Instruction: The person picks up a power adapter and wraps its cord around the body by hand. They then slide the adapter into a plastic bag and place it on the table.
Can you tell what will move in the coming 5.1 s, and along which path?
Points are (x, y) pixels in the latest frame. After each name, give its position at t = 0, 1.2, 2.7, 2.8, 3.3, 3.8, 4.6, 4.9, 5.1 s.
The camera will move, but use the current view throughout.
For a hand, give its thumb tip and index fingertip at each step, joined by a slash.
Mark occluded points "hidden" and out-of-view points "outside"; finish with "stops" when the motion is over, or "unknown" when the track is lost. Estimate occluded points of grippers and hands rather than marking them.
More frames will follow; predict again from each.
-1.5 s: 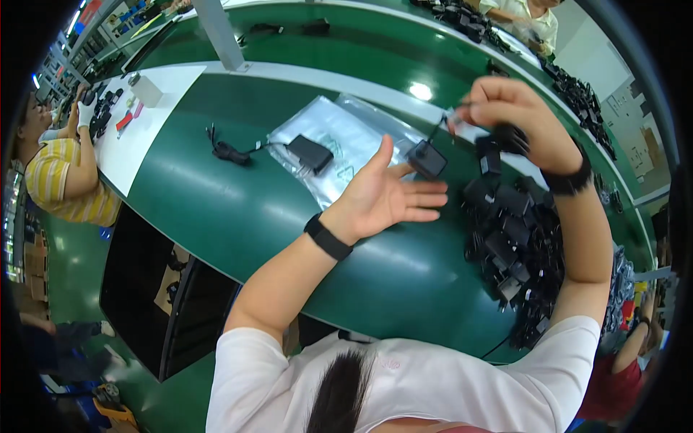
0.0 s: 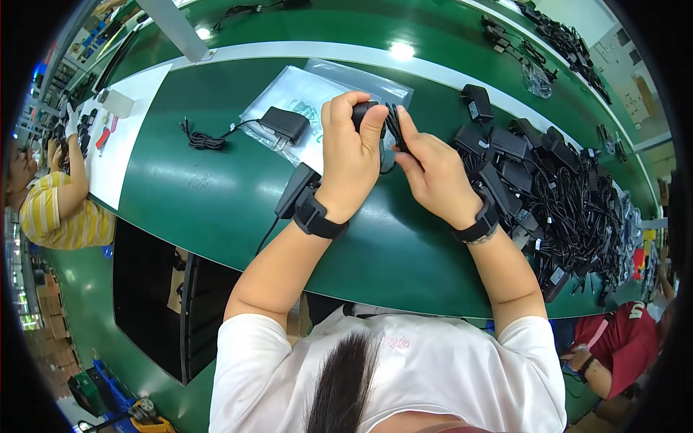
black power adapter with cord: (374, 119) (379, 126) (388, 132) (390, 128) (402, 134) (448, 99) (452, 94) (462, 95) (474, 94)
clear plastic bag: (303, 114) (303, 114) (303, 114) (303, 114) (303, 114) (325, 128) (328, 128) stops
left hand: (382, 109)/(366, 98) (412, 133)/(375, 104) (420, 148)/(383, 108) (416, 143)/(378, 105) (411, 133)/(380, 93) (349, 179)/(342, 169) (333, 161)/(323, 159) (326, 176)/(321, 159) (331, 178)/(323, 153)
right hand: (398, 158)/(399, 108) (400, 152)/(387, 131) (420, 141)/(402, 120) (406, 166)/(409, 111) (399, 158)/(424, 112) (451, 110)/(461, 88) (455, 106)/(466, 84) (474, 102)/(463, 89) (484, 101)/(473, 85)

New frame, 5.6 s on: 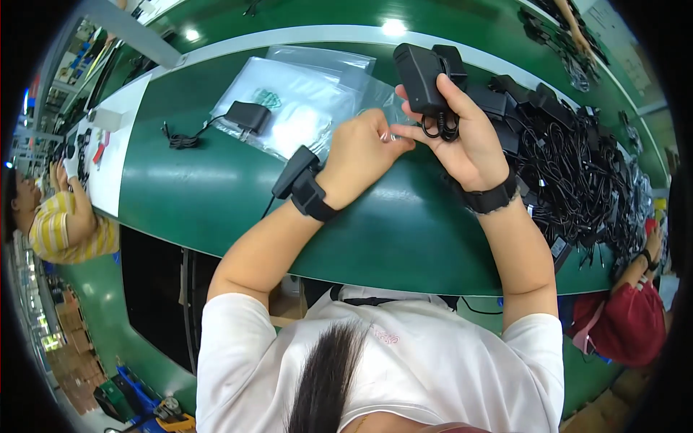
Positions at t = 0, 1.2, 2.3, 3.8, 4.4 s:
black power adapter with cord: (422, 82) (393, 126) (354, 39) (313, 89) (291, 84)
clear plastic bag: (374, 108) (366, 121) (341, 20) (340, 95) (323, 69)
left hand: (407, 144)/(376, 139) (354, 99)/(352, 125) (404, 100)/(383, 106) (349, 99)/(347, 80) (307, 84)/(312, 70)
right hand: (442, 80)/(412, 80) (400, 142)/(417, 103) (347, 72)/(374, 12) (342, 99)/(340, 66) (366, 65)/(364, 60)

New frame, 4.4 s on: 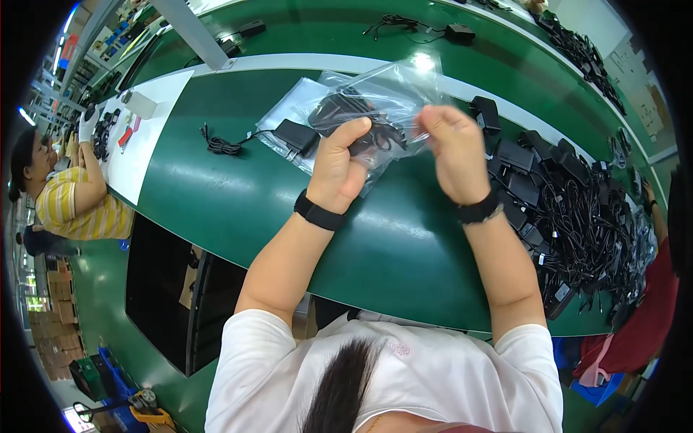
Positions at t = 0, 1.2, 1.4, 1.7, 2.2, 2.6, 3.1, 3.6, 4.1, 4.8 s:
black power adapter with cord: (349, 117) (396, 142) (402, 151) (397, 163) (397, 149) (412, 149) (510, 61) hidden hidden (568, 104)
clear plastic bag: (379, 108) (427, 131) (424, 124) (409, 139) (402, 142) (414, 150) (508, 61) hidden hidden (568, 104)
black power adapter with cord: (459, 32) (459, 32) (459, 32) (459, 32) (459, 32) (459, 32) (436, 33) (413, 34) (391, 37) (334, 115)
left hand: (365, 121)/(369, 107) (404, 140)/(400, 123) (407, 145)/(401, 134) (398, 139)/(390, 146) (373, 119)/(382, 138) (383, 128)/(388, 125) (356, 122)/(341, 102) (360, 136)/(357, 122) (333, 103)/(353, 112) (315, 95)/(334, 78)
right hand: (422, 113)/(418, 107) (413, 137)/(407, 126) (421, 125)/(414, 135) (406, 139)/(405, 142) (428, 126)/(403, 142) (438, 136)/(427, 115) (529, 67)/(520, 60) (488, 45)/(498, 28) (465, 25)/(477, 38) (449, 212)/(424, 151)

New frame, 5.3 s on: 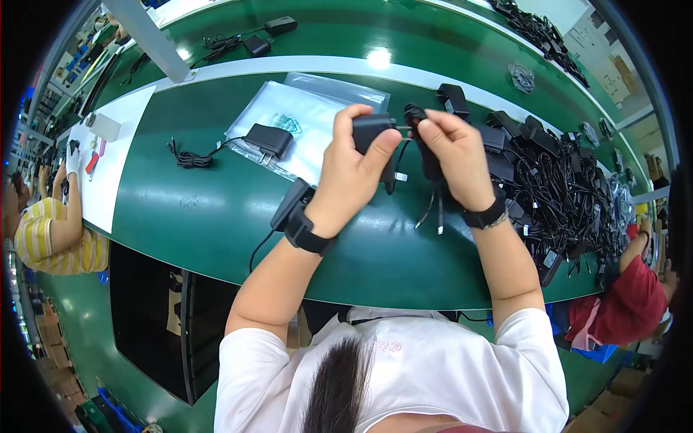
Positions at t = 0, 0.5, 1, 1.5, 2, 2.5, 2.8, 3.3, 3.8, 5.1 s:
black power adapter with cord: (376, 133) (368, 131) (367, 128) (351, 150) (356, 136) (379, 138) (462, 92) (465, 92) (464, 91) (368, 147)
clear plastic bag: (292, 128) (292, 128) (292, 128) (292, 128) (292, 128) (292, 128) (292, 128) (308, 127) (306, 129) (342, 135)
left hand: (398, 135)/(364, 110) (379, 137)/(341, 113) (372, 144)/(332, 107) (386, 162)/(335, 131) (390, 147)/(337, 118) (404, 147)/(375, 118) (347, 158)/(329, 137) (334, 144)/(327, 145) (324, 142)/(308, 146) (347, 118)/(351, 123)
right hand: (425, 125)/(416, 118) (390, 159)/(395, 115) (371, 178)/(386, 114) (384, 153)/(365, 155) (399, 152)/(385, 136) (393, 166)/(415, 119) (462, 103)/(450, 101) (459, 101)/(453, 95) (455, 100)/(449, 97) (377, 170)/(384, 135)

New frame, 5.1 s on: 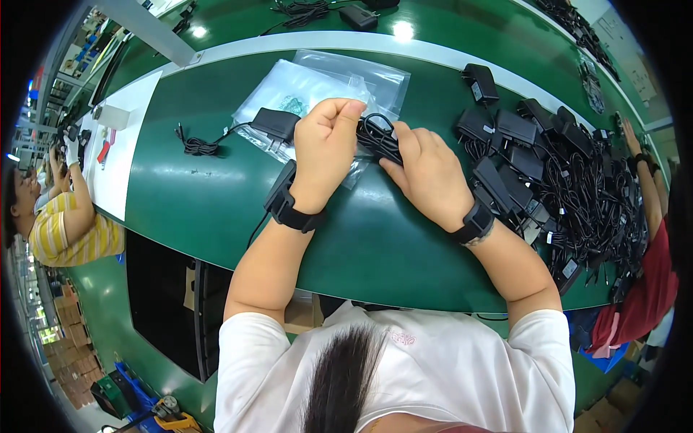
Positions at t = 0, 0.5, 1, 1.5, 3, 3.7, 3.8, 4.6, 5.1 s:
black power adapter with cord: (381, 139) (390, 101) (381, 113) (408, 83) (375, 78) (370, 75) (364, 81) (338, 112) (352, 96)
clear plastic bag: (352, 124) (352, 80) (348, 104) (402, 42) (350, 85) (368, 78) (372, 89) (341, 122) (359, 104)
left hand: (358, 105)/(363, 109) (393, 137)/(395, 103) (431, 150)/(441, 144) (399, 133)/(400, 124) (432, 143)/(436, 145) (364, 74)/(305, 25) (341, 65)/(347, 40) (274, 94)/(305, 69) (317, 89)/(328, 71)
right hand: (392, 161)/(400, 123) (396, 107)/(395, 111) (403, 140)/(405, 116) (421, 110)/(416, 115) (392, 108)/(404, 56) (402, 86)/(403, 37) (375, 109)/(374, 60) (349, 137)/(350, 99) (359, 121)/(360, 94)

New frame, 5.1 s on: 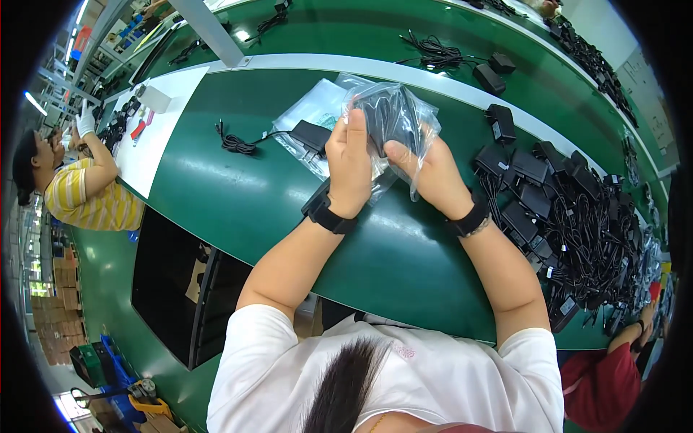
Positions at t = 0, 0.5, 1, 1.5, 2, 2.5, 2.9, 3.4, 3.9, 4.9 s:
black power adapter with cord: (384, 122) (379, 121) (347, 118) (348, 120) (386, 128) (418, 143) (412, 148) (393, 152) (392, 152) (464, 33)
clear plastic bag: (390, 130) (392, 130) (374, 112) (375, 106) (408, 120) (430, 135) (420, 140) (398, 132) (400, 143) (464, 33)
left hand: (356, 112)/(367, 98) (399, 132)/(400, 118) (366, 116)/(364, 98) (363, 118)/(371, 102) (408, 139)/(399, 115) (387, 133)/(385, 137) (377, 124)/(384, 132) (376, 125)/(382, 129) (382, 119)/(388, 119) (361, 122)/(350, 106)
right hand: (388, 145)/(391, 122) (391, 158)/(397, 114) (417, 126)/(434, 84) (454, 108)/(467, 80) (426, 121)/(410, 112) (401, 147)/(400, 129) (414, 134)/(408, 124) (421, 118)/(399, 123) (419, 124)/(402, 121) (524, 67)/(534, 64)

